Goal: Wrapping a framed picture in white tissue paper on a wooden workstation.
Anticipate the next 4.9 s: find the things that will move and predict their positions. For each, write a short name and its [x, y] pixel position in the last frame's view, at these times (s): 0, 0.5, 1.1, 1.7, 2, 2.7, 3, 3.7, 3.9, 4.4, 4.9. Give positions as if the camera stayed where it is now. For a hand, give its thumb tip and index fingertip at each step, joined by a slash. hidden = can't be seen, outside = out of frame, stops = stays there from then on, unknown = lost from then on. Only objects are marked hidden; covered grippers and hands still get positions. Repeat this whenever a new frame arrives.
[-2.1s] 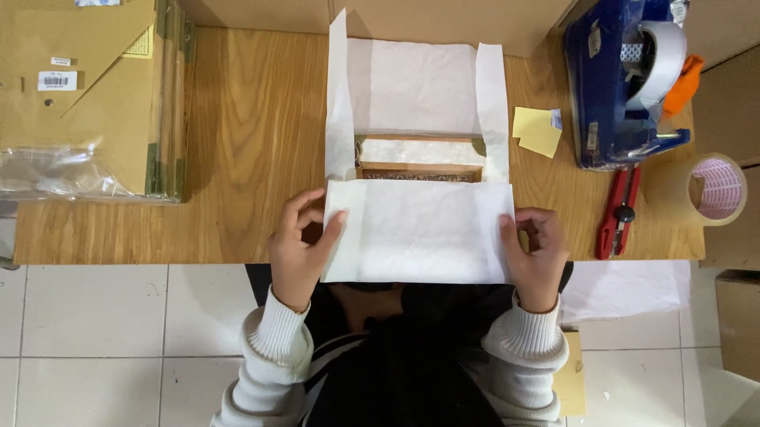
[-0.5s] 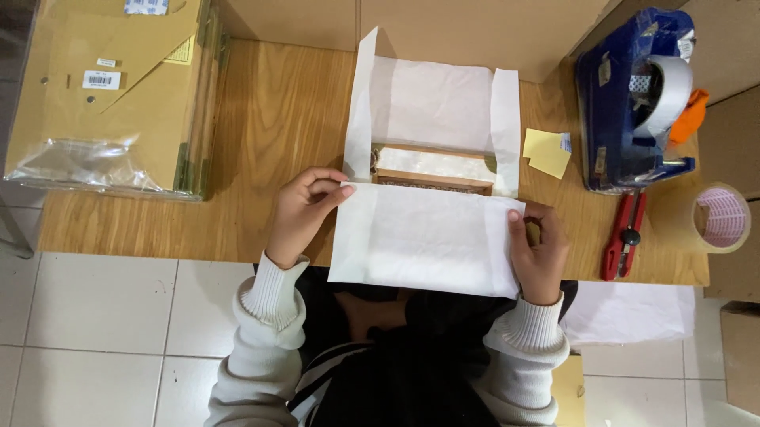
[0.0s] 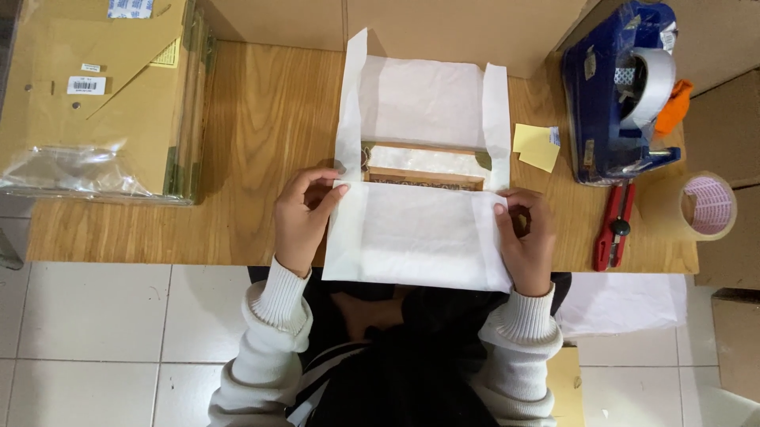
left hand: [345, 186]/[337, 175] [349, 199]/[351, 186] [352, 190]/[361, 171] [354, 190]/[350, 137] [355, 194]/[352, 136] [351, 180]/[353, 127] [352, 178]/[346, 121] [354, 181]/[332, 132] [347, 151]/[330, 120] [348, 132]/[338, 123] [352, 132]/[337, 122]
right hand: [500, 202]/[508, 202] [498, 204]/[498, 204] [502, 185]/[506, 185] [493, 181]/[501, 148] [493, 179]/[496, 147] [511, 175]/[525, 140] [463, 188]/[486, 146] [504, 152]/[516, 134] [512, 139]/[517, 132] [502, 135]/[514, 128] [501, 138]/[515, 134]

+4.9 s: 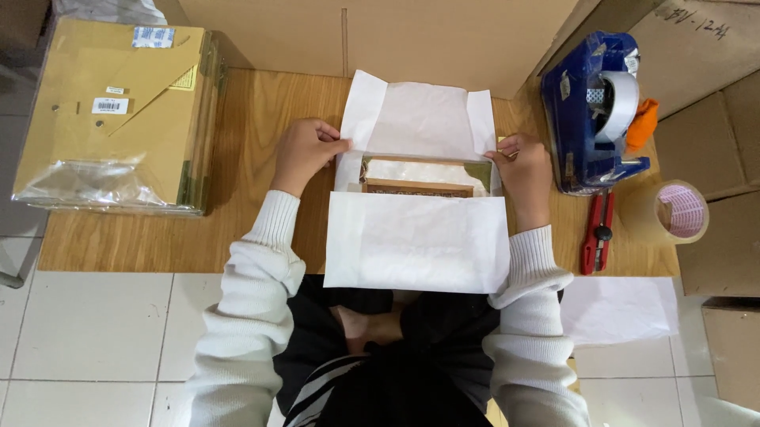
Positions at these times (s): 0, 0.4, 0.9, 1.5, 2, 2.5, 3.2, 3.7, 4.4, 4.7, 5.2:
white tissue paper sheet: [417, 186] [417, 185] [416, 181] [416, 181] [416, 179] [417, 176] [417, 176] [417, 180] [417, 181] [417, 209] [419, 201]
left hand: [351, 147]/[337, 139] [346, 139]/[337, 131] [344, 144]/[337, 126] [350, 132]/[337, 130] [352, 152]/[351, 142] [354, 150]/[351, 142] [353, 148]/[349, 144] [341, 147]/[354, 146] [345, 150]/[347, 135] [346, 149]/[349, 144] [349, 197]/[350, 144]
right hand: [488, 153]/[500, 149] [489, 150]/[497, 146] [493, 149]/[511, 138] [491, 149]/[491, 146] [489, 153]/[486, 146] [491, 155]/[490, 144] [496, 151]/[485, 155] [490, 156]/[483, 156] [489, 159]/[493, 151] [490, 169]/[490, 157] [500, 171]/[497, 163]

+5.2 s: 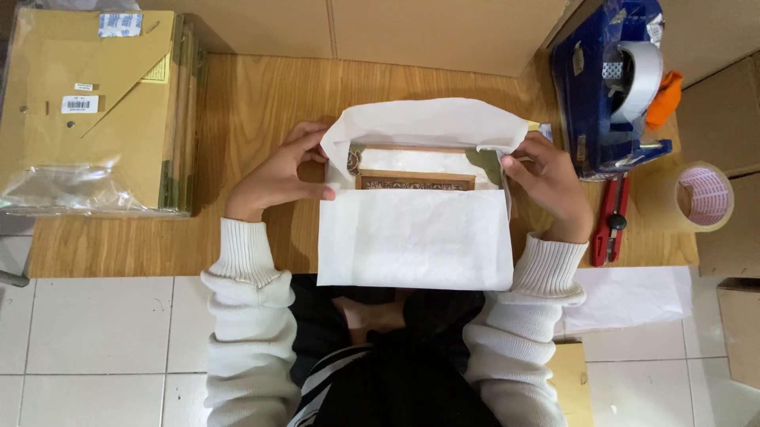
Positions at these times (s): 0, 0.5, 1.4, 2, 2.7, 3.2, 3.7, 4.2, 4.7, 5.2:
white tissue paper sheet: [418, 195] [417, 190] [414, 172] stops
left hand: [341, 195]/[341, 136] [334, 147]/[327, 124] [334, 137]/[344, 137] [349, 148]/[336, 138] [344, 150]/[342, 129] [348, 152]/[332, 131] [347, 152]/[328, 135] [347, 153]/[325, 123] [346, 151]/[348, 133] [345, 151]/[345, 135]
right hand: [506, 159]/[502, 150] [506, 139]/[510, 133] [500, 146]/[490, 135] [473, 156]/[489, 142] [484, 148]/[492, 137] [486, 151]/[499, 131] [485, 150]/[505, 134] [483, 150]/[507, 137] [486, 149]/[479, 139] [486, 150]/[482, 143]

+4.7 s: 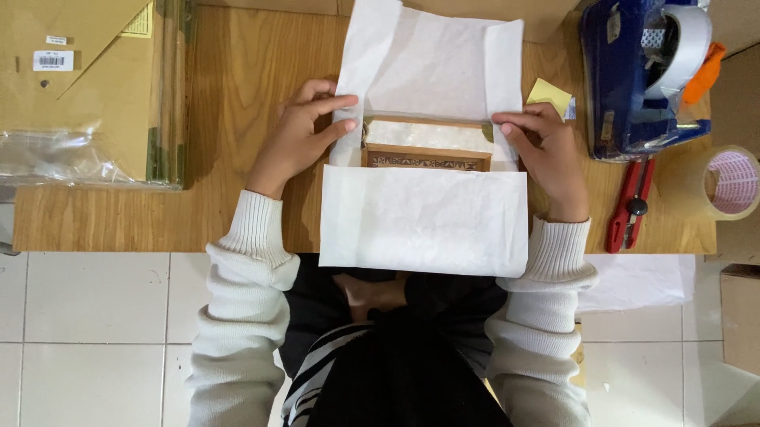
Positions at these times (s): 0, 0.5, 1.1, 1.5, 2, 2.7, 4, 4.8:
white tissue paper sheet: [426, 148] [427, 148] [426, 146] [428, 151] [427, 166] [426, 174] [422, 191] [423, 196]
left hand: [353, 123]/[356, 103] [352, 123]/[351, 105] [354, 123]/[360, 106] [355, 122]/[352, 119] [353, 124]/[349, 126] [335, 213]/[349, 135] [343, 180]/[331, 135] [335, 175]/[336, 148]
right hand: [505, 126]/[498, 114] [505, 126]/[501, 119] [502, 126]/[500, 115] [501, 126]/[502, 119] [518, 126]/[497, 134] [497, 196]/[510, 118] [502, 175]/[519, 142] [507, 166]/[521, 178]

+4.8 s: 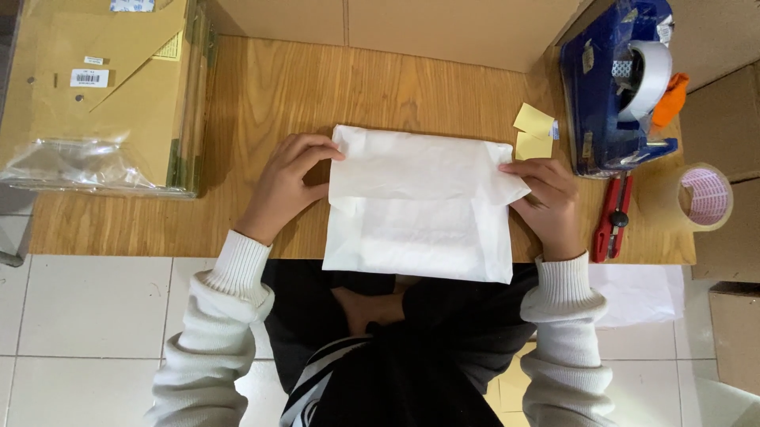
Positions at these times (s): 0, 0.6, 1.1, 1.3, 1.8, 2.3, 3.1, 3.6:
left hand: [339, 184]/[341, 159] [334, 194]/[342, 193] [347, 168]/[335, 173] [349, 155]/[331, 142] [342, 144]/[321, 122] [335, 152]/[315, 122] [347, 190]/[328, 160] [347, 211]/[348, 192]

